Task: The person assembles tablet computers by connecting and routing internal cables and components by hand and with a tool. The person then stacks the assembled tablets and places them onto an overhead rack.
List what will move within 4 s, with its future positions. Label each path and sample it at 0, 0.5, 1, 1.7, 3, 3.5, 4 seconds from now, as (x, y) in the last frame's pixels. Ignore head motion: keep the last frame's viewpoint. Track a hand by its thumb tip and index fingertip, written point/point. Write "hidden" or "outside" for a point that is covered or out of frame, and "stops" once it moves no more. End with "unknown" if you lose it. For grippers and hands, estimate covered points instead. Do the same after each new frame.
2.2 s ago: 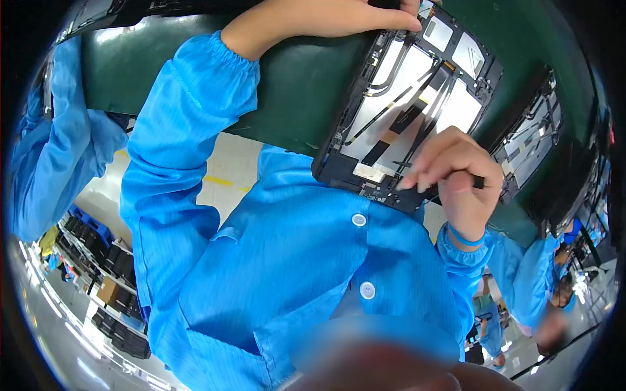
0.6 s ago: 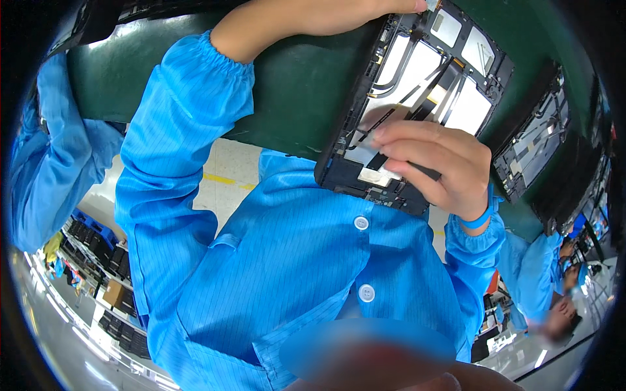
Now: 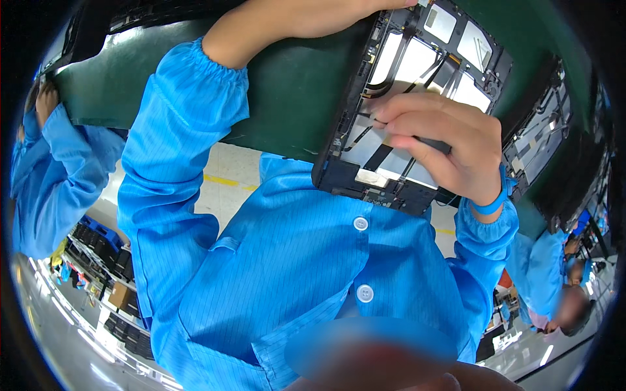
open tablet with black frame and flex cables: (414, 108) (414, 109) (415, 110) hidden (407, 118) (406, 119) (405, 123)
black tweezers: (423, 141) (430, 124) (431, 125) (431, 108) (426, 97) stops
right hand: (386, 145)/(393, 127) (399, 131)/(403, 118) (397, 132)/(402, 118) (408, 114)/(408, 100) (403, 102)/(405, 92) (408, 93)/(406, 90) (413, 94)/(408, 88)

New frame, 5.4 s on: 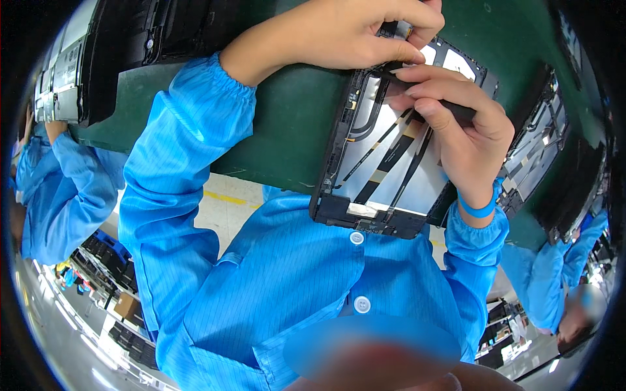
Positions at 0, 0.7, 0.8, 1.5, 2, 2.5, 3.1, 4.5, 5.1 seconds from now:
open tablet with black frame and flex cables: (403, 129) (405, 130) (406, 131) (433, 97) hidden hidden hidden hidden hidden
open tablet with black frame and flex cables: (535, 145) (535, 145) (535, 145) (535, 145) (535, 145) (546, 147) (559, 165) stops
open tablet with black frame and flex cables: hidden hidden hidden hidden hidden hidden hidden (469, 93) (435, 113)
left hand: (415, 59)/(405, 39) (414, 44)/(405, 30) (412, 40)/(401, 28) (387, 191)/(436, 171) unknown
right hand: (412, 102)/(412, 89) (418, 94)/(416, 83) (420, 94)/(417, 83) (600, 183)/(592, 166) (531, 188)/(540, 193) (468, 166)/(491, 135) (505, 176)/(525, 156) (490, 171)/(486, 169) (442, 201)/(450, 206)

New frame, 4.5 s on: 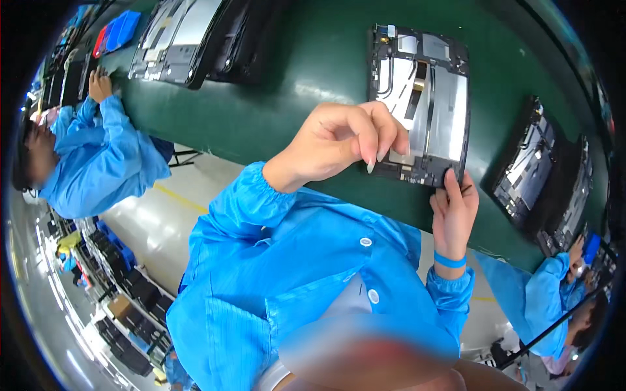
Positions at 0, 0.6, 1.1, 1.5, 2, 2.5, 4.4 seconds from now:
open tablet with black frame and flex cables: (421, 106) (403, 131) (384, 137) stops
black tweezers: hidden hidden hidden hidden (433, 68) (437, 87) (437, 90)
left hand: (371, 155)/(359, 169) (343, 179)/(332, 191) (338, 108)/(348, 98) (395, 163)/(404, 134) (387, 167)/(383, 122) (379, 169)/(379, 125) (396, 183)/(404, 151)
right hand: (450, 169)/(448, 169) (412, 205)/(424, 213) (445, 163)/(449, 162) (424, 69)/(417, 60) (418, 68)/(425, 64) (426, 83)/(432, 79) (428, 87)/(438, 86)

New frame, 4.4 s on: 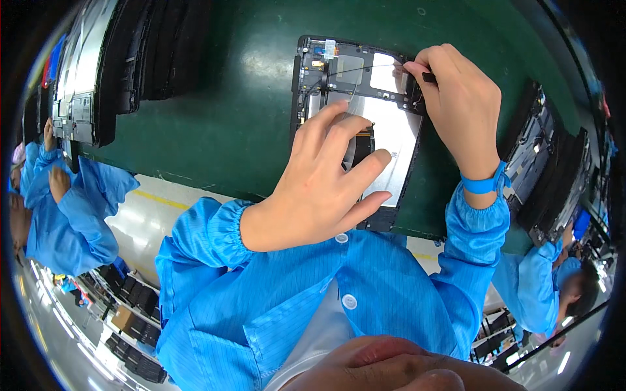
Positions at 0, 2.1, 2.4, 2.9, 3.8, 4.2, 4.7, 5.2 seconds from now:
open tablet with black frame and flex cables: (357, 132) (359, 139) (360, 138) (350, 156) stops
black tweezers: (424, 75) (423, 136) (426, 137) (426, 136) (442, 128) (439, 117) (437, 123) hidden
left hand: (373, 194)/(382, 159) (332, 148)/(349, 113) (343, 195)/(365, 132) (326, 182)/(336, 114) (375, 135)/(369, 119) (354, 118)/(353, 101) (332, 55)/(341, 27) (331, 68)/(353, 36)
right hand: (413, 70)/(426, 70) (410, 125)/(422, 123) (411, 126)/(424, 124) (412, 123)/(423, 120) (422, 114)/(431, 117) (422, 104)/(429, 107) (419, 109)/(428, 113) (413, 124)/(421, 125)

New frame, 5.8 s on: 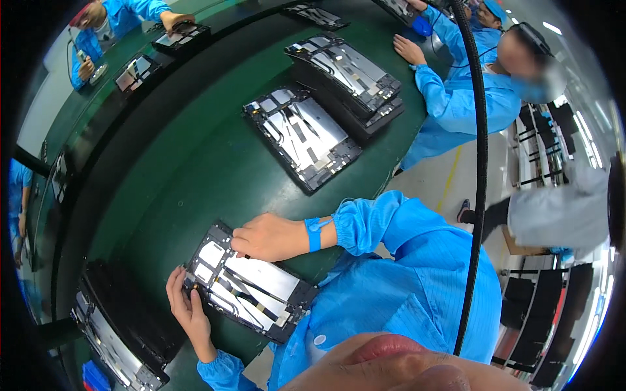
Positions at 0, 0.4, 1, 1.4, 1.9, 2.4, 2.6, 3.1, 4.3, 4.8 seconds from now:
left hand: (192, 290)/(185, 272) (190, 287)/(184, 272) (185, 286)/(180, 272) (187, 291)/(184, 271) (201, 303)/(185, 288) (215, 318)/(189, 293) stops
right hand: (242, 256)/(245, 247) (239, 256)/(238, 245) (230, 261)/(231, 248) (232, 262)/(232, 250) (251, 249)/(249, 245) (249, 253)/(244, 250) stops

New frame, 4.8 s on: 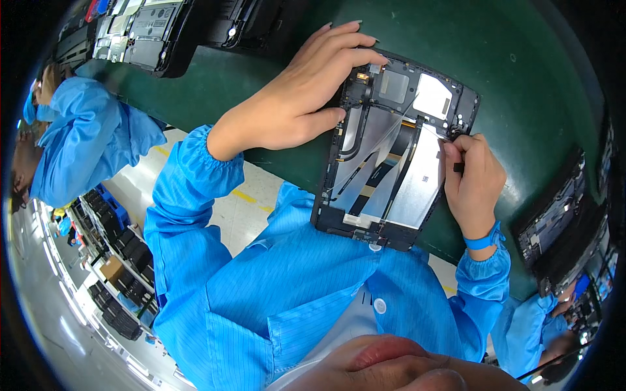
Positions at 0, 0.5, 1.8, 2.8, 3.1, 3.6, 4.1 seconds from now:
black tweezers: (457, 165) (457, 165) (460, 165) (467, 161) (469, 151) (464, 150) (461, 149)
left hand: (336, 106)/(384, 63) (337, 101)/(386, 63) (350, 91)/(390, 66) (355, 89)/(396, 67) (389, 93)/(431, 86) (438, 121)/(465, 118) (444, 134)/(467, 121)
right hand: (443, 146)/(457, 146) (443, 147)/(458, 148) (445, 150)/(459, 151) (454, 150)/(468, 149) (459, 145)/(472, 144) (458, 148)/(471, 145) (455, 149)/(468, 141)

